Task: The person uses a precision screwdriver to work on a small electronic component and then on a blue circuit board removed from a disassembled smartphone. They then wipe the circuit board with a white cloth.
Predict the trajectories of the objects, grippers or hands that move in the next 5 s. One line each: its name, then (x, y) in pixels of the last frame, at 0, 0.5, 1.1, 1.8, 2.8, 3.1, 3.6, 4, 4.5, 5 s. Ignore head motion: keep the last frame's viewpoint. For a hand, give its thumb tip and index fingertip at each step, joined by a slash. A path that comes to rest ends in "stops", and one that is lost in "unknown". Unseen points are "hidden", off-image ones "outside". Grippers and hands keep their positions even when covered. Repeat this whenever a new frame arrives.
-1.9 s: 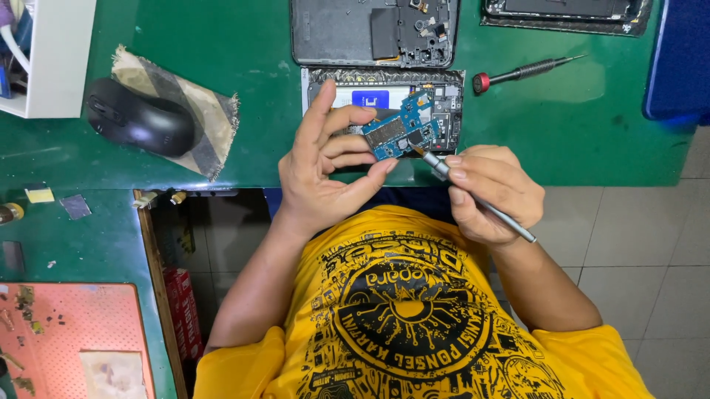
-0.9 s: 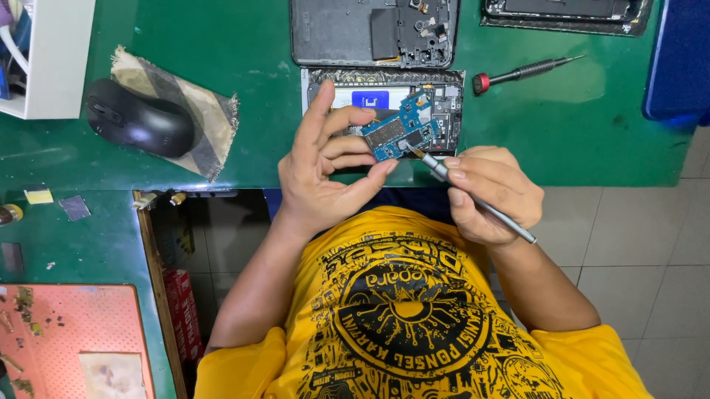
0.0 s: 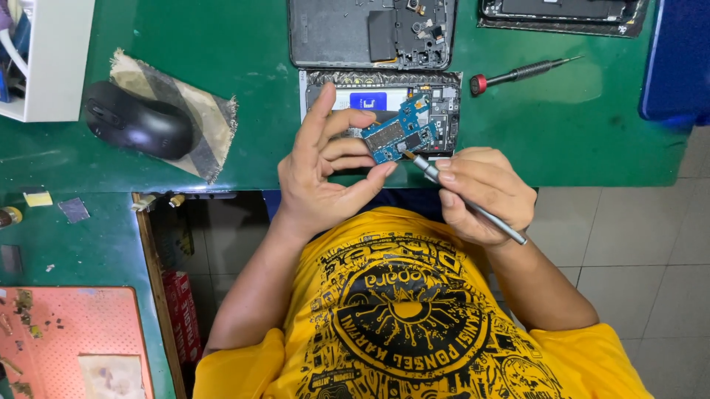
blue circuit board: (399, 131) (361, 127) (357, 130) (358, 130) (374, 143) (381, 130) (385, 135) stops
silver precision blade tool: (466, 197) (522, 193) (465, 188) (473, 186) (526, 185) (490, 189) (471, 190) stops
left hand: (390, 170)/(327, 91) (374, 162)/(292, 80) (376, 158)/(306, 80) (376, 158)/(306, 79) (405, 191)/(346, 112) (392, 170)/(348, 109) (395, 176)/(355, 116) stops
right hand: (444, 191)/(443, 179) (504, 187)/(508, 168) (451, 179)/(445, 172) (453, 176)/(446, 169) (509, 190)/(506, 165) (471, 185)/(475, 171) (449, 183)/(445, 166) (449, 179)/(445, 165) (444, 180)/(441, 166) (445, 184)/(441, 173)

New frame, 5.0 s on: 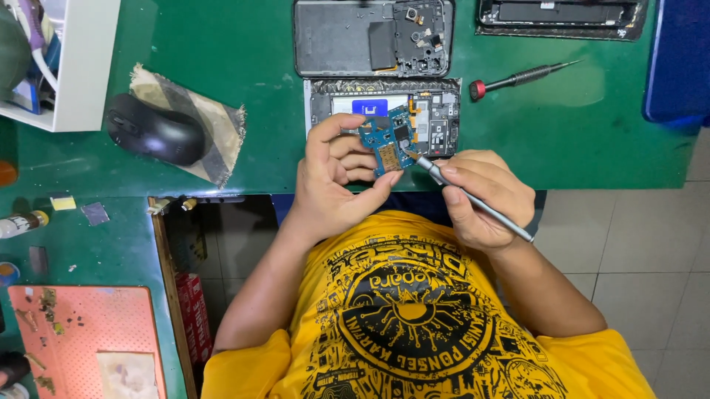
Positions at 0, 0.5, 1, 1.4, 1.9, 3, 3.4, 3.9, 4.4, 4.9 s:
silver precision blade tool: (469, 196) (492, 180) (473, 178) (468, 182) (465, 196) (480, 193) (458, 189) (457, 193) (471, 192) (449, 190)
left hand: (396, 179)/(359, 117) (391, 172)/(342, 112) (391, 172)/(342, 112) (391, 172)/(342, 112) (391, 172)/(345, 112) stops
right hand: (445, 186)/(441, 175) (461, 165)/(464, 155) (448, 165)/(446, 158) (447, 169)/(443, 164) (450, 177)/(442, 172) (458, 184)/(458, 173) (444, 181)/(442, 171) (444, 186)/(438, 173) (453, 178)/(451, 166) (435, 181)/(431, 162)

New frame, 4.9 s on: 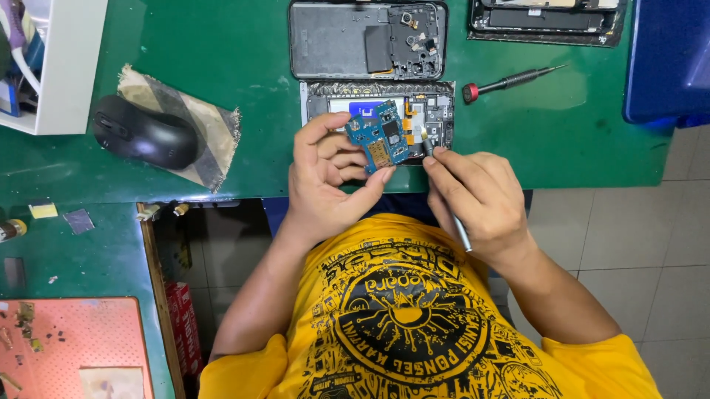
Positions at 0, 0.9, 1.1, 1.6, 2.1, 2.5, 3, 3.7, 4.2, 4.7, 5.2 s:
blue circuit board: (378, 136) (379, 136) (379, 135) (381, 137) (389, 143) stops
silver precision blade tool: (446, 191) (464, 180) (456, 175) (495, 184) (490, 197) (479, 193) (487, 196) (488, 189) (492, 187) stops
left hand: (389, 176)/(344, 119) (390, 177)/(345, 117) (391, 174)/(343, 113) (389, 177)/(344, 114) (393, 186)/(352, 121) (396, 186)/(356, 120) stops
right hand: (432, 181)/(429, 162) (446, 164)/(446, 148) (440, 158)/(433, 149) (472, 168)/(467, 157) (465, 191)/(463, 174) (454, 186)/(451, 171) (460, 189)/(456, 174) (466, 183)/(459, 167) (473, 183)/(461, 164) stops

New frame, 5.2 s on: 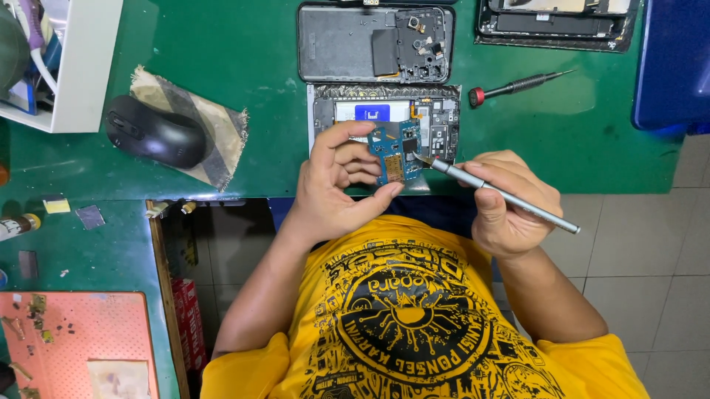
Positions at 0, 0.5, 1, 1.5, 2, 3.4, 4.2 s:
blue circuit board: (395, 151) (394, 150) (393, 150) (395, 150) (388, 152) (309, 134) (322, 113)
silver precision blade tool: (497, 193) (496, 199) (481, 201) (547, 180) (606, 139) (565, 130) (554, 119)
left hand: (397, 192)/(365, 126) (396, 193)/(364, 123) (395, 192)/(363, 124) (397, 195)/(364, 124) (389, 198)/(354, 123) (317, 174)/(273, 92) (328, 150)/(273, 78)
right hand: (479, 188)/(468, 168) (473, 192)/(469, 177) (459, 195)/(456, 181) (534, 181)/(534, 155) (586, 133)/(616, 107) (603, 141)/(587, 158) (554, 121)/(558, 116)

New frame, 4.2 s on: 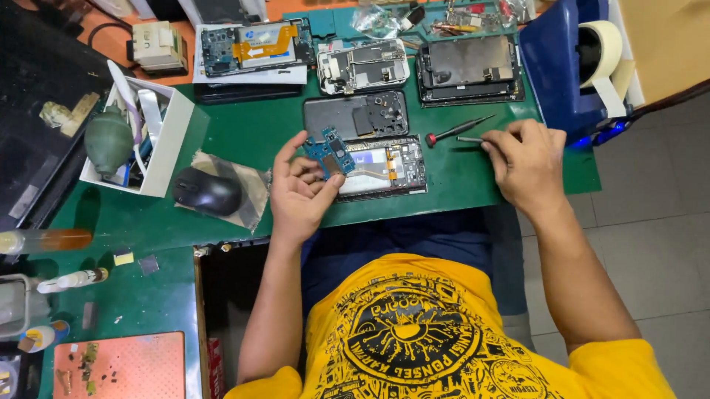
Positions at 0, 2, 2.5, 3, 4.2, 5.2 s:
blue circuit board: (330, 154) (297, 167) (306, 166) (320, 89) outside outside
silver precision blade tool: (488, 142) (200, 145) stops
white cloth: hidden hidden hidden hidden (505, 6) outside
left hand: (336, 178)/(297, 136) (303, 194)/(281, 142) (312, 189)/(285, 141) (332, 129)/(279, 54) outside (437, 14)/outside

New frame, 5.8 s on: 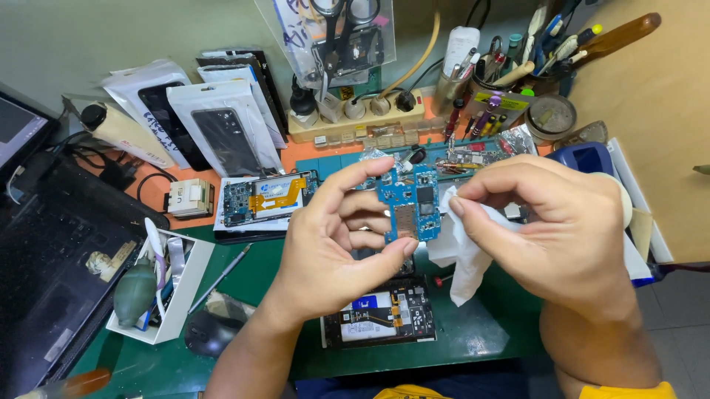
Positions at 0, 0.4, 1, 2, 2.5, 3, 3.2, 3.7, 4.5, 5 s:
blue circuit board: (410, 204) (405, 205) (409, 208) (402, 207) (411, 207) (398, 237) (401, 233) stops
white cloth: (466, 246) (490, 238) (445, 217) (434, 226) (438, 227) (476, 244) stops
left hand: (412, 244)/(391, 164) (405, 244)/(380, 162) (409, 245)/(388, 169) (402, 248)/(378, 166) (410, 253)/(391, 172) (378, 243)/(368, 149) (378, 238)/(368, 150) (398, 268)/(374, 150) (398, 264)/(368, 144) (403, 262)/(369, 144)
right hand: (454, 197)/(465, 196) (473, 202)/(483, 198) (438, 221)/(429, 209) (433, 221)/(434, 212) (436, 222)/(438, 216) (433, 264)/(424, 186) (430, 258)/(423, 193) (430, 255)/(427, 191) (433, 263)/(423, 200) (435, 265)/(430, 205)

